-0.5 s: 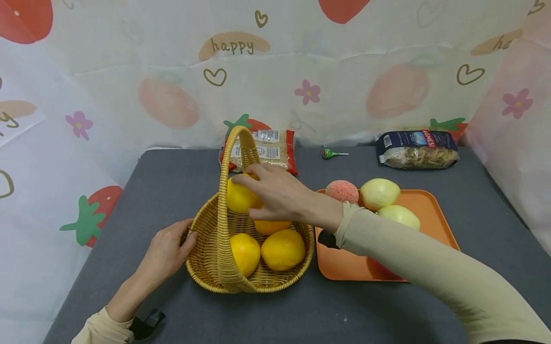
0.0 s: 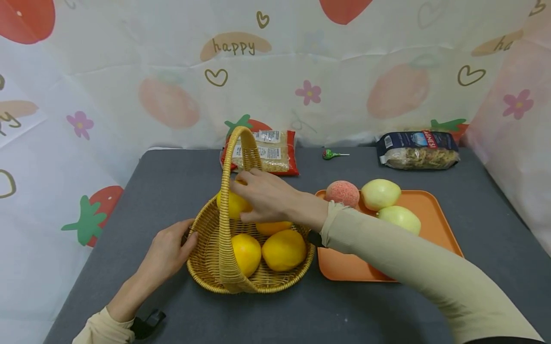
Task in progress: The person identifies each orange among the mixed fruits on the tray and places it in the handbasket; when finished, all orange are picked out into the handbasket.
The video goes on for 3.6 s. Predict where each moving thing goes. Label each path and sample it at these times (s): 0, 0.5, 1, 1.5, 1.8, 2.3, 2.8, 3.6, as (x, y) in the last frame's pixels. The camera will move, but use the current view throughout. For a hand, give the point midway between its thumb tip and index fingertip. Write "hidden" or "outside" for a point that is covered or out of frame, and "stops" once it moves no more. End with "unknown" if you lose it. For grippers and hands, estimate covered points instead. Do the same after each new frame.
yellow-orange citrus fruit: (235, 202) (237, 209) (236, 214) (236, 218) stops
right hand: (235, 199) (235, 207) (233, 214) (230, 218) (235, 217) stops

